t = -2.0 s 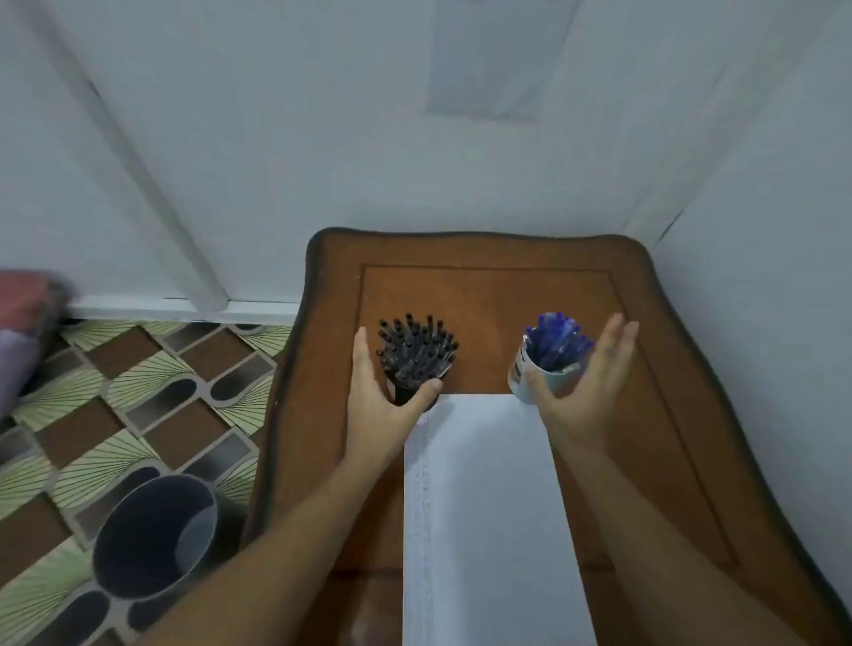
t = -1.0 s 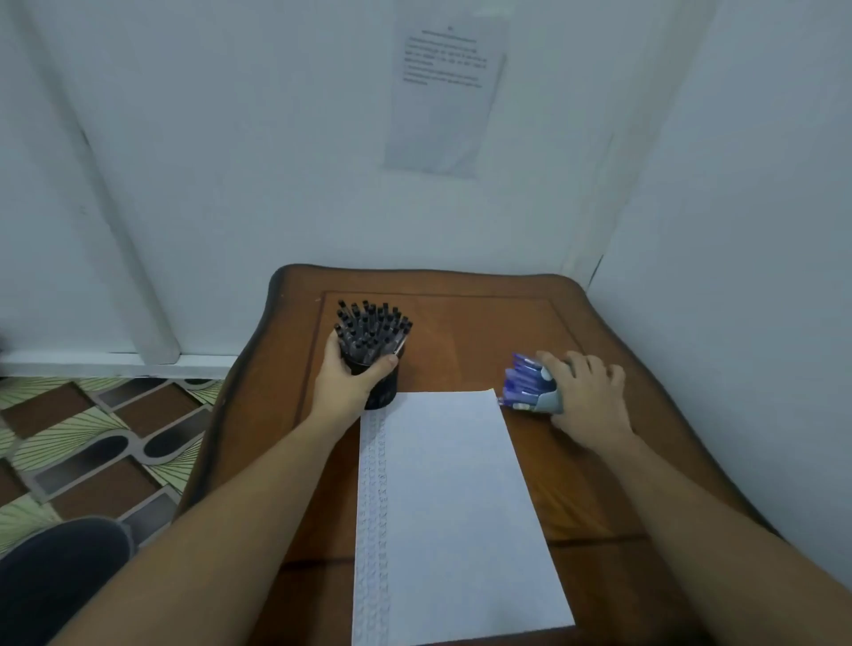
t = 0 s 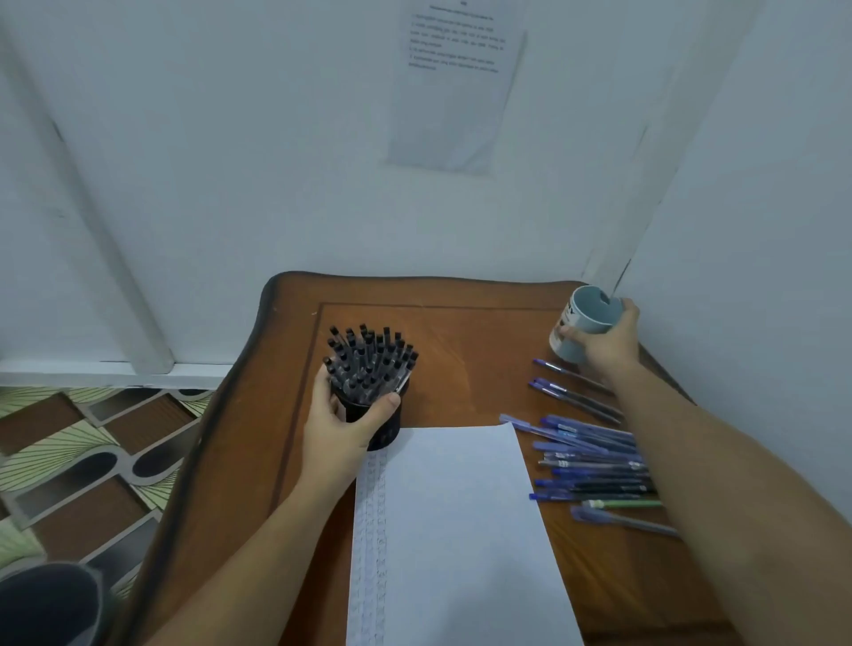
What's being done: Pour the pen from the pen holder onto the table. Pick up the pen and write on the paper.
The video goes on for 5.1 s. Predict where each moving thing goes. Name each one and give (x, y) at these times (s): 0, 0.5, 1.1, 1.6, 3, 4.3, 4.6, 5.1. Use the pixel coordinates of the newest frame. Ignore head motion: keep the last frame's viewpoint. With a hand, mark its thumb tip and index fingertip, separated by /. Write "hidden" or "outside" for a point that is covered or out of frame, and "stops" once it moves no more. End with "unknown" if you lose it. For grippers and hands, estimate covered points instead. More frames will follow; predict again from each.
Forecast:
black mesh pen holder: (374, 417) (372, 421) (330, 379) (296, 328) (478, 351) (476, 359) stops
light blue pen holder: (584, 324) (567, 378) (522, 382) (502, 378) (539, 363) (539, 370) stops
bunch of black-capped pens: (370, 361) (368, 361) (366, 378) (362, 401) (352, 405) stops
white sheet of paper: (453, 546) (453, 546) (453, 546) (453, 546) (453, 546) (476, 642) outside outside
clear pen with pale blue end: (626, 521) (626, 521) (626, 521) (626, 521) (626, 521) (602, 536) (586, 538) (656, 583)
pale blue pen cap: (588, 514) (588, 514) (588, 514) (588, 514) (588, 514) (576, 511) (559, 507) (579, 514)
left hand: (397, 399)/(359, 359) (400, 405)/(355, 360) (350, 400)/(338, 338) (288, 383)/(325, 330) (500, 369)/(465, 312) outside/(408, 577) outside/(416, 603) outside/(382, 560)
right hand: (557, 332)/(612, 300) (553, 397)/(585, 341) (501, 401)/(543, 343) (483, 395)/(526, 339) (516, 376)/(568, 327) (595, 507)/(592, 506) (581, 511)/(579, 516) (586, 524)/(617, 521)

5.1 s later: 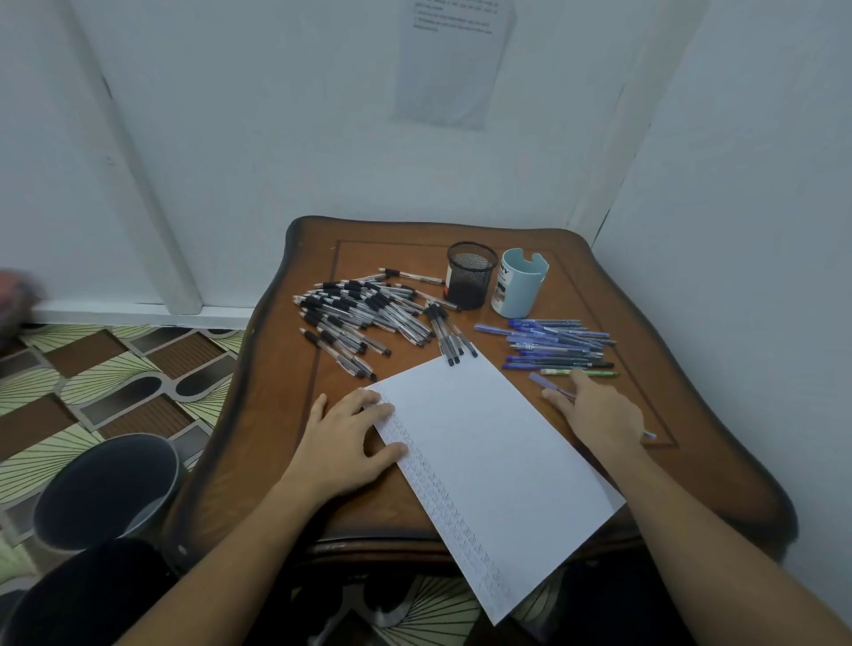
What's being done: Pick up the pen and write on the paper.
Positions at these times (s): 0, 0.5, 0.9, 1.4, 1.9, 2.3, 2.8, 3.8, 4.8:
white sheet of paper: (489, 466) (491, 489) (477, 506) stops
clear pen with pale blue end: (586, 404) (549, 404) (505, 413) (463, 383) (441, 380) (439, 380) (444, 378) (442, 380) (553, 389)
pale blue pen cap: (542, 381) (541, 382) (540, 382) (540, 382) (540, 382) (540, 382) (540, 382) (540, 382) (448, 402)
left hand: (408, 445)/(395, 402) (402, 461)/(386, 400) (402, 467)/(386, 404) (401, 465)/(388, 408) (396, 463)/(386, 410) stops
right hand: (545, 384)/(570, 387) (557, 375)/(538, 372) (477, 382)/(461, 401) (401, 376)/(420, 388) (401, 384)/(419, 396) (399, 388)/(416, 398) (405, 386)/(420, 396) (405, 387)/(422, 397) (537, 382)/(533, 370)

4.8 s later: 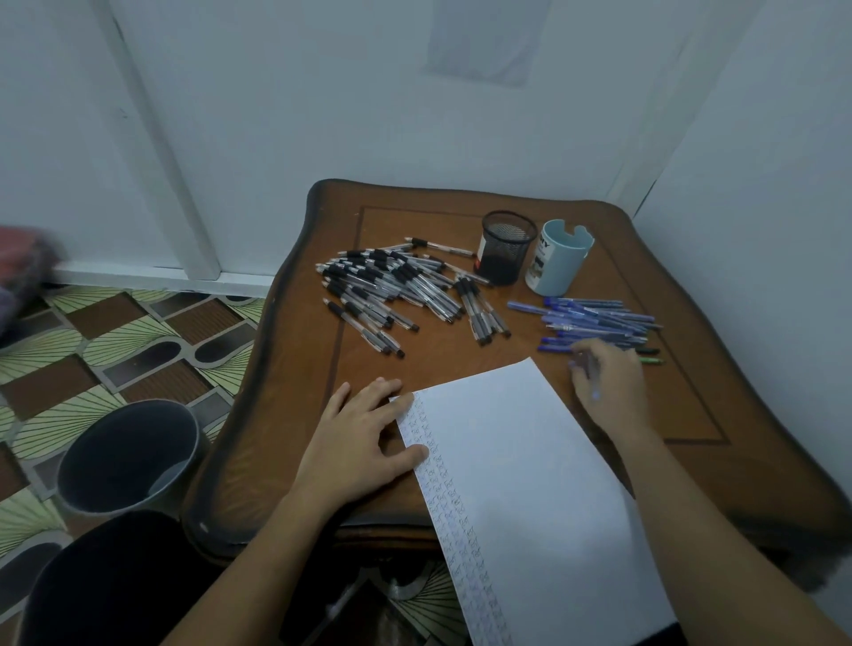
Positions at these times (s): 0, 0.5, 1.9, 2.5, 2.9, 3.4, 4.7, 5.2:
clear pen with pale blue end: (592, 374) (482, 406) (458, 392) (485, 421) (648, 405) hidden (726, 455) (726, 455)
pale blue pen cap: (484, 385) (428, 394) (413, 398) (449, 428) (619, 379) hidden (680, 414) (680, 414)
green pen: (648, 360) (648, 360) (648, 360) (648, 360) (648, 360) (648, 360) (478, 352) (463, 357)
left hand: (428, 443)/(417, 386) (419, 420)/(417, 383) (398, 390)/(405, 392) (425, 424)/(420, 390) (424, 435)/(419, 398) (441, 449)/(420, 397) (438, 445)/(422, 391) (438, 442)/(422, 389)
right hand: (575, 367)/(572, 353) (435, 398)/(438, 378) (449, 375)/(453, 391) (491, 416)/(490, 412) (654, 414)/(650, 408) (686, 401)/(685, 384) (431, 335)/(445, 358) (427, 361)/(444, 375)

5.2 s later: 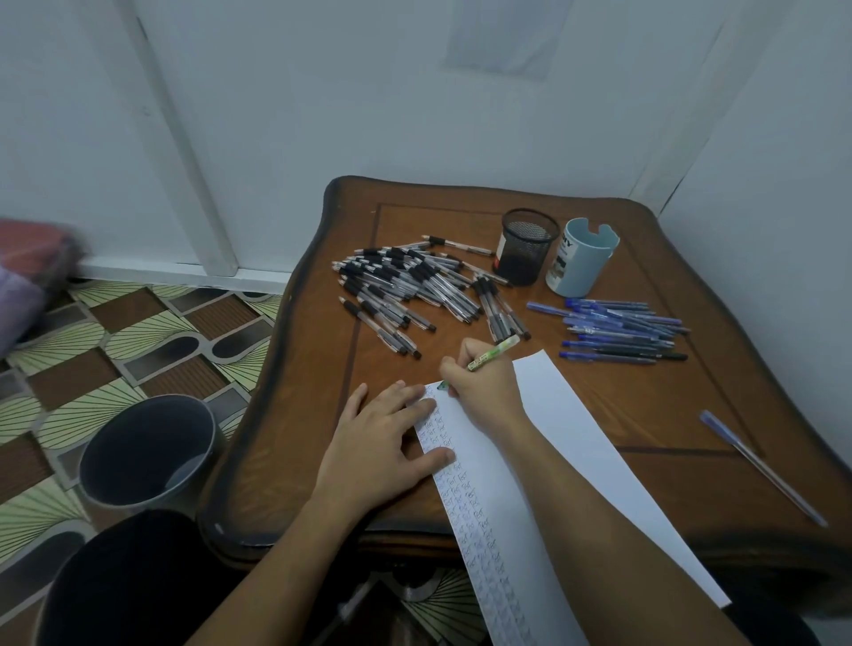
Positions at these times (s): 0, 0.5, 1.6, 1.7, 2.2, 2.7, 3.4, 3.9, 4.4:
white sheet of paper: (530, 497) (530, 497) (530, 497) (530, 497) (530, 497) (530, 497) (530, 497) (530, 497) (572, 489)
green pen: (483, 360) (485, 361) (483, 360) (495, 357) (485, 359) (354, 335) hidden hidden hidden
left hand: (456, 447)/(439, 392) (457, 449)/(440, 392) (454, 447)/(440, 391) (454, 447)/(440, 390) (436, 411)/(418, 372) (334, 409)/(322, 374) (122, 422)/(103, 392) (376, 368)/(366, 338) (453, 425)/(446, 383)
right hand: (445, 362)/(462, 378) (449, 361)/(466, 377) (447, 357)/(465, 376) (454, 341)/(467, 367) (484, 343)/(476, 341) (370, 344)/(360, 335) (147, 397)/(140, 361) (394, 319)/(384, 308) (594, 366)/(582, 362)

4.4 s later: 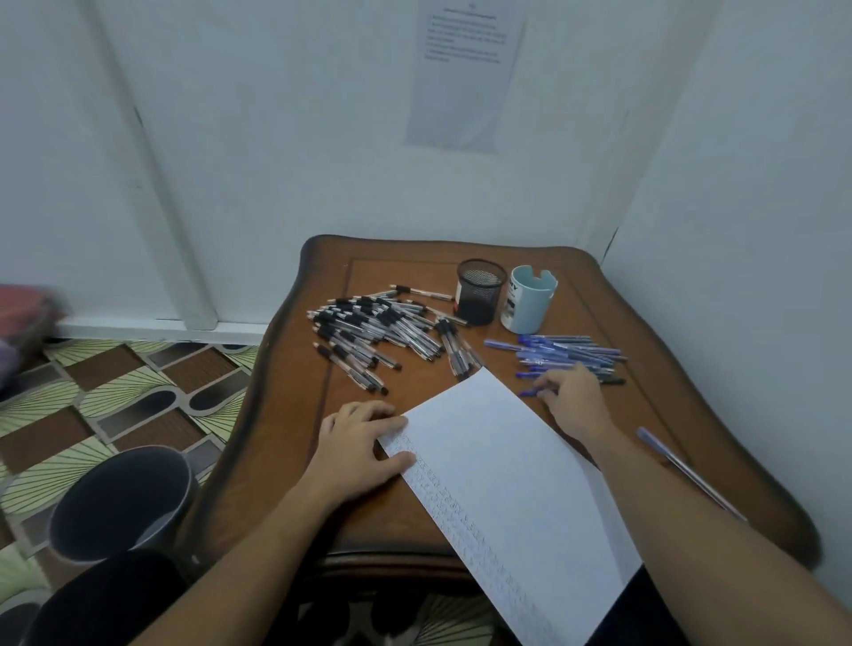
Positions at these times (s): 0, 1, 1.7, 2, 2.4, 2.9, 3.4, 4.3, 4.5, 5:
white sheet of paper: (514, 495) (498, 521) stops
blue pen: (543, 392) (454, 378) (448, 388) (446, 389) (448, 389) (448, 390) (448, 389) (469, 381) (490, 383) (665, 438)
right hand: (542, 393)/(531, 389) (431, 360)/(434, 377) (418, 395)/(434, 405) (417, 399)/(432, 408) (420, 398)/(435, 406) (420, 398)/(436, 407) (422, 397)/(437, 406) (481, 346)/(460, 360) (488, 357)/(485, 366) (655, 434)/(653, 444)

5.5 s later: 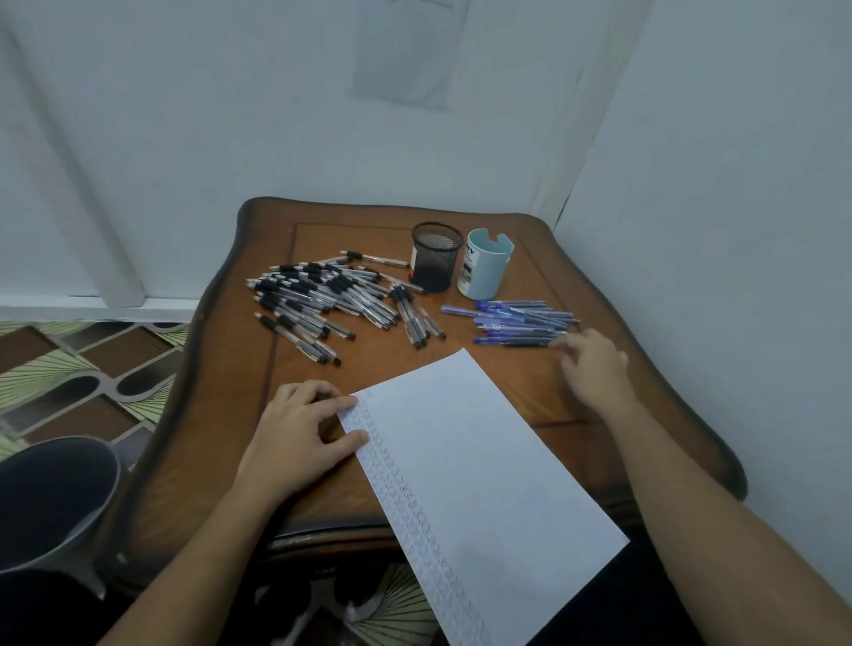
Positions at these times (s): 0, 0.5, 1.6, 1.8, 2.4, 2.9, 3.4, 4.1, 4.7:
solid black pen: (532, 344) (516, 347) (407, 362) (405, 363) (407, 364) (406, 364) (406, 364) (429, 374) (315, 333)
left hand: (367, 432)/(359, 394) (365, 430)/(359, 393) (365, 428)/(357, 393) (367, 426)/(357, 392) (366, 427)/(358, 392) (367, 426)/(358, 391) (366, 426)/(357, 391) (348, 405)/(325, 372) (281, 409)/(263, 376)
right hand: (565, 351)/(552, 343) (526, 339)/(524, 342) (367, 360)/(387, 380) (369, 369)/(384, 385) (373, 368)/(386, 383) (374, 370)/(386, 384) (375, 366)/(387, 383) (397, 371)/(393, 365) (320, 358)/(327, 369)

